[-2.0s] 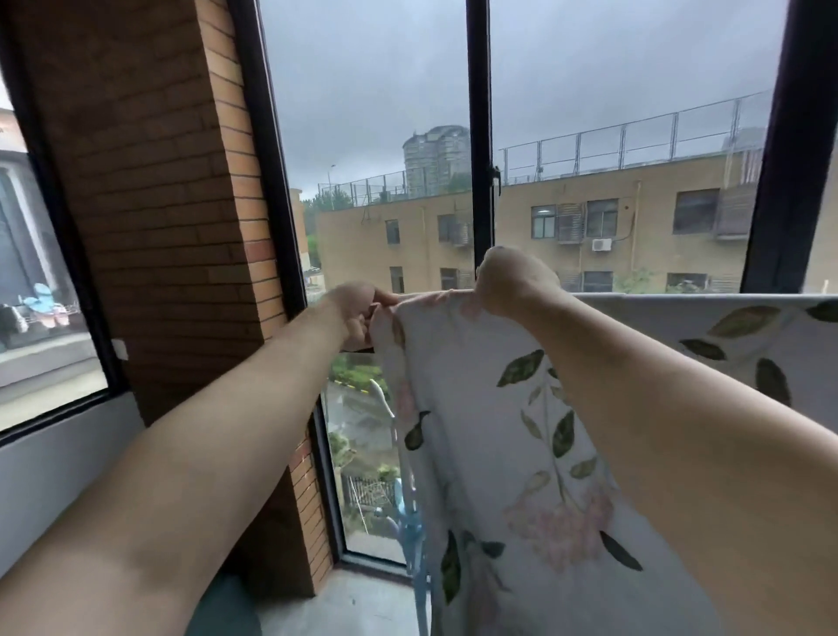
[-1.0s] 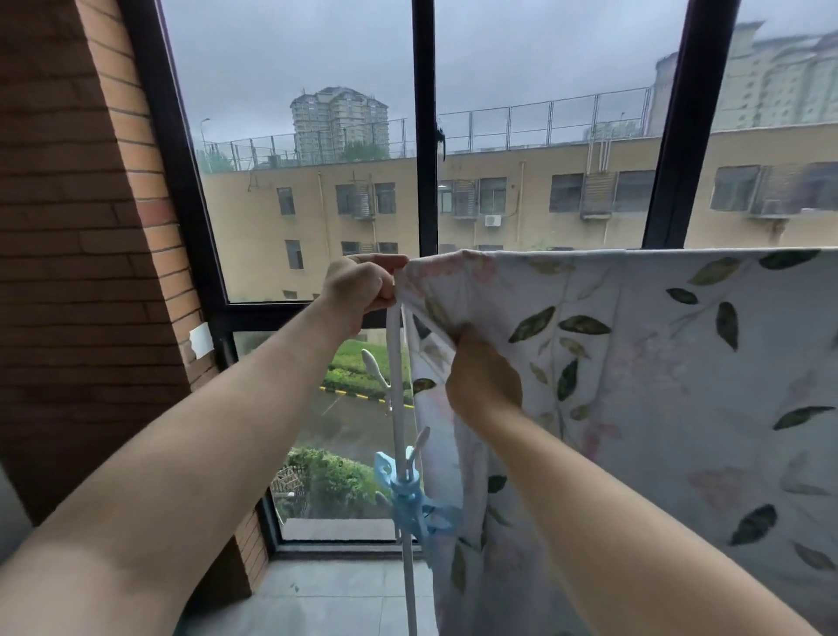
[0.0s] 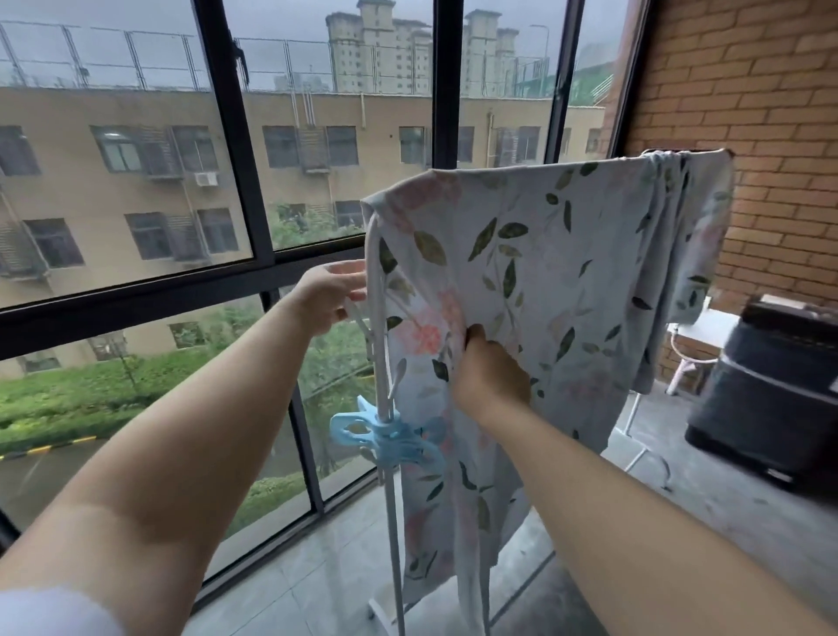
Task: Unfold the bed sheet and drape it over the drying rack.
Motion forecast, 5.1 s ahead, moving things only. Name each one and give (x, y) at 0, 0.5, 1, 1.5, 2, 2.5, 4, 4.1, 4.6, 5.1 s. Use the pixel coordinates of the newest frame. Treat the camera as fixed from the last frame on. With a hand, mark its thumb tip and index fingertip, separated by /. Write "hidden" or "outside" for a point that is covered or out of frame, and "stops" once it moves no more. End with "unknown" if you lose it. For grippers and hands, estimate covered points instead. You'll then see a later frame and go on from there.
white floral bed sheet: (550, 328) (521, 333) (509, 329) (472, 340) (489, 353) (588, 258) (588, 258) (588, 258) (588, 258) (597, 261)
left hand: (380, 279)/(379, 271) (387, 316)/(394, 316) (369, 300)/(372, 295) (266, 252)/(287, 257) (307, 258)/(308, 244) (566, 340)/(590, 343) (762, 230)/(765, 227) (756, 230)/(756, 226) (723, 212)/(718, 209) (678, 260)/(660, 263)
right hand: (463, 362)/(468, 348) (459, 386)/(460, 386) (445, 402)/(449, 404) (377, 445)/(385, 444) (375, 443)/(373, 439) (583, 404)/(574, 400) (820, 253)/(814, 258) (813, 251)/(806, 255) (754, 221)/(749, 226) (715, 242)/(711, 250)

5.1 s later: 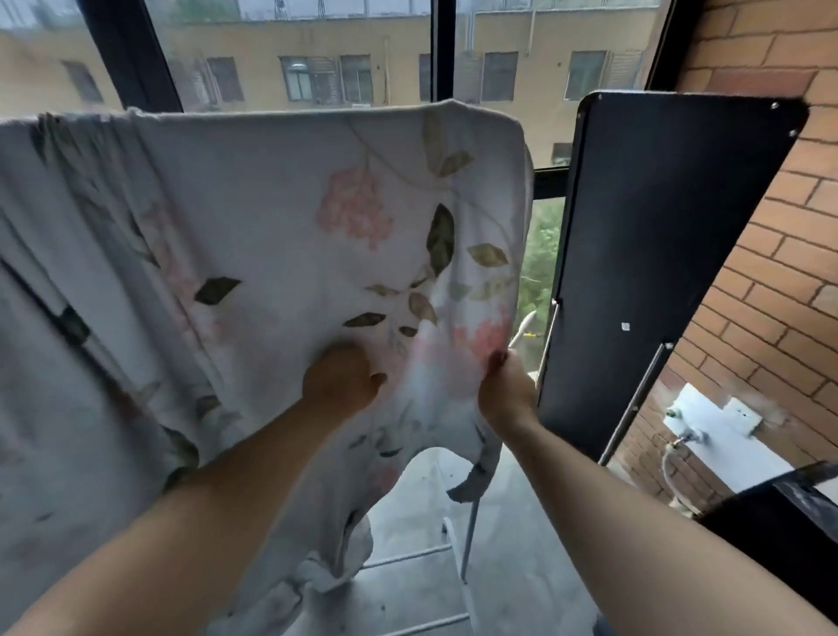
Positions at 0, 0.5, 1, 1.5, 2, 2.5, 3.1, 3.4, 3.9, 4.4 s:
white floral bed sheet: (223, 328) (156, 354) (215, 333) (260, 383) (278, 418) (314, 464) (198, 451) (83, 471) outside outside
left hand: (385, 372)/(359, 364) (282, 445)/(213, 451) (245, 421)/(212, 425) (238, 461)/(220, 475) (235, 493)/(222, 502) (264, 561)/(258, 569) outside outside outside outside
right hand: (499, 354)/(493, 368) (509, 467)/(498, 463) (484, 377)/(485, 376) (462, 400)/(489, 391) (468, 458)/(473, 452) (492, 524)/(491, 530) (368, 582)/(379, 560) (222, 600)/(235, 589) (38, 619)/(56, 621) outside

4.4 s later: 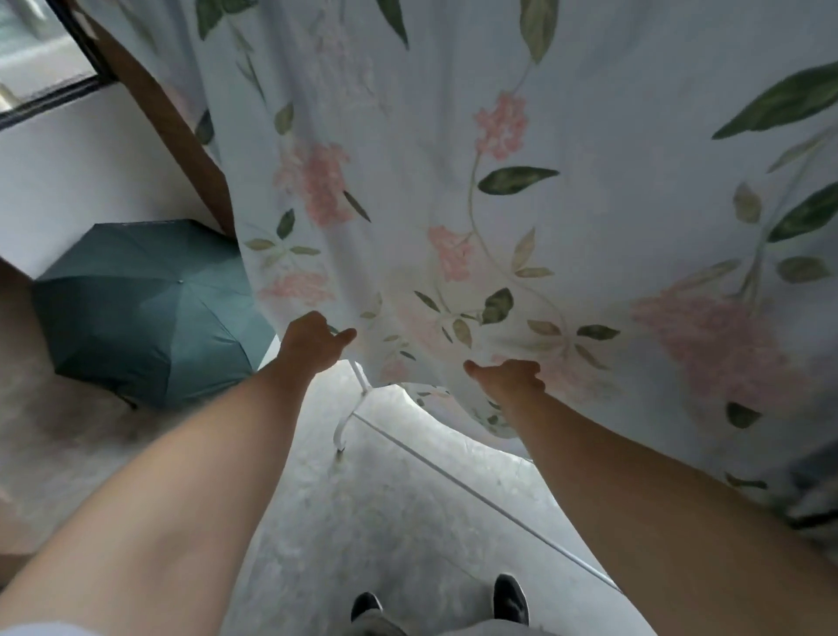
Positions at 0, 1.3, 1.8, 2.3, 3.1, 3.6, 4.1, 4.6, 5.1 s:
white floral bed sheet: (537, 210) (462, 215) (463, 218) (462, 228) (487, 230) (473, 211) (481, 222) (472, 251) (495, 261)
left hand: (352, 326)/(323, 329) (304, 315)/(321, 303) (300, 353)/(316, 336) (302, 371)/(338, 361) (336, 297)/(337, 301) (313, 255)/(300, 240) (321, 220)/(317, 239) (300, 272)/(293, 276) (280, 291)/(275, 298)
right hand: (465, 357)/(534, 365) (395, 302)/(465, 332) (401, 327)/(471, 345) (400, 335)/(446, 334) (381, 304)/(387, 316) (417, 299)/(422, 297) (416, 277)/(435, 307) (390, 317)/(408, 337) (383, 358)/(407, 362)

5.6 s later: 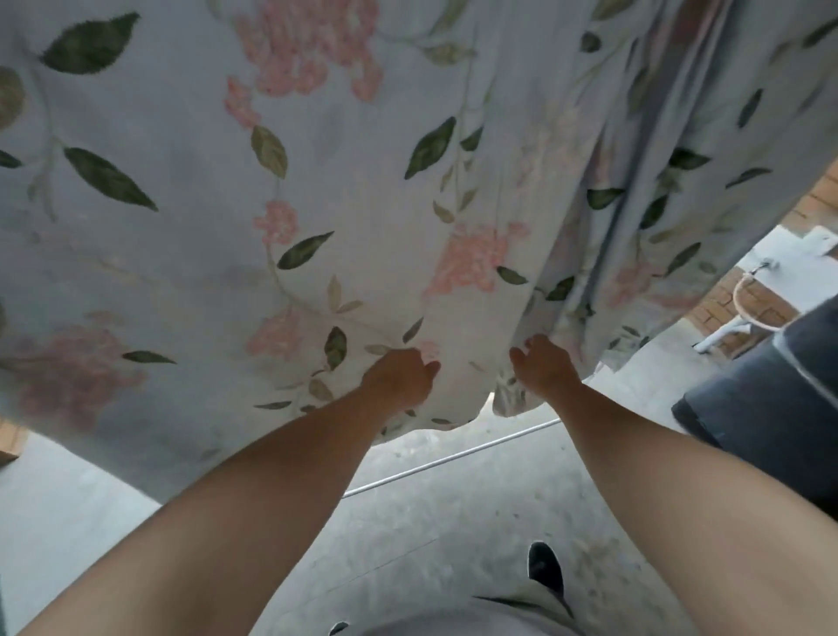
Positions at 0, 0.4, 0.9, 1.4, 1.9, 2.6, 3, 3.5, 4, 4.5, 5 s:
white floral bed sheet: (393, 197) (506, 172) (532, 203) (541, 221) (552, 135) (636, 168) (686, 125) (714, 110) (727, 91) (724, 110) (731, 131)
left hand: (433, 357)/(409, 370) (558, 240)/(498, 233) (478, 259)/(453, 239) (451, 291)/(434, 291) (587, 216)/(564, 215) outside outside outside outside outside outside
right hand: (515, 348)/(529, 347) (624, 253)/(661, 245) (675, 239)/(671, 245) (672, 261)/(670, 266) (693, 247)/(687, 216) outside outside outside outside outside outside

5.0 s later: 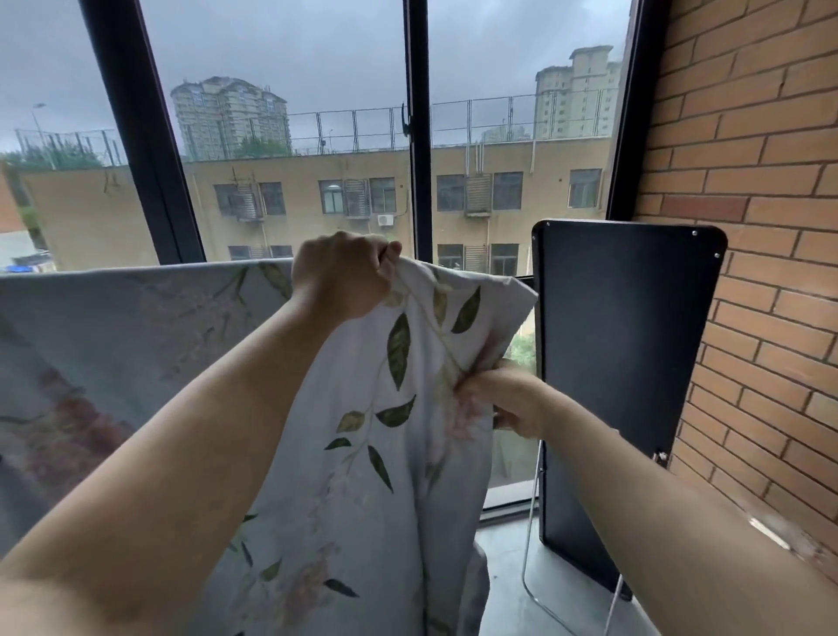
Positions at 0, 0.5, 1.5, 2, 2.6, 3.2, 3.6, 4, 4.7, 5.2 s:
white floral bed sheet: (301, 466) (294, 473) (331, 423) (329, 411) (346, 410) (333, 421) (336, 422) (328, 432) (202, 444) (100, 456)
left hand: (396, 234)/(379, 251) (394, 236)/(376, 256) (381, 232)/(375, 248) (391, 235)/(379, 261) (390, 236)/(377, 248) (371, 248)/(368, 253) (375, 247)/(371, 253) (373, 245)/(371, 251) (252, 252)/(238, 278) (41, 246)/(51, 282)
right hand: (463, 402)/(453, 391) (453, 382)/(431, 396) (596, 243)/(572, 252) (564, 252)/(555, 254) (639, 206)/(628, 208) (634, 237)/(623, 241) (640, 246)/(628, 249) (628, 271)/(651, 266) (320, 214)/(340, 261) (120, 224)/(163, 253)

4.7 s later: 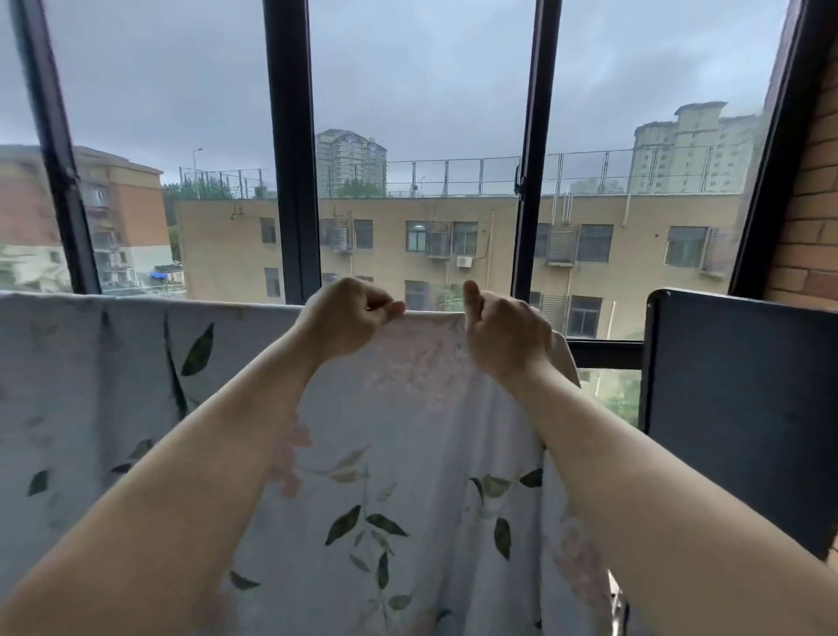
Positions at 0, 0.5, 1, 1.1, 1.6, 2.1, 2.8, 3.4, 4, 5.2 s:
white floral bed sheet: (340, 472) (259, 465) (159, 458) (154, 460) (158, 471) (85, 464) outside outside outside outside
left hand: (403, 304)/(386, 325) (247, 284)/(241, 310) (156, 284)/(141, 319) (110, 279)/(99, 315) (92, 282)/(94, 307) (53, 279)/(64, 303) outside outside outside outside
right hand: (470, 278)/(474, 319) (311, 273)/(331, 297) (246, 283)/(266, 320) (248, 284)/(268, 321) (301, 286)/(328, 320) (162, 259)/(188, 280) (70, 280)/(116, 305) (82, 282)/(127, 311) outside outside

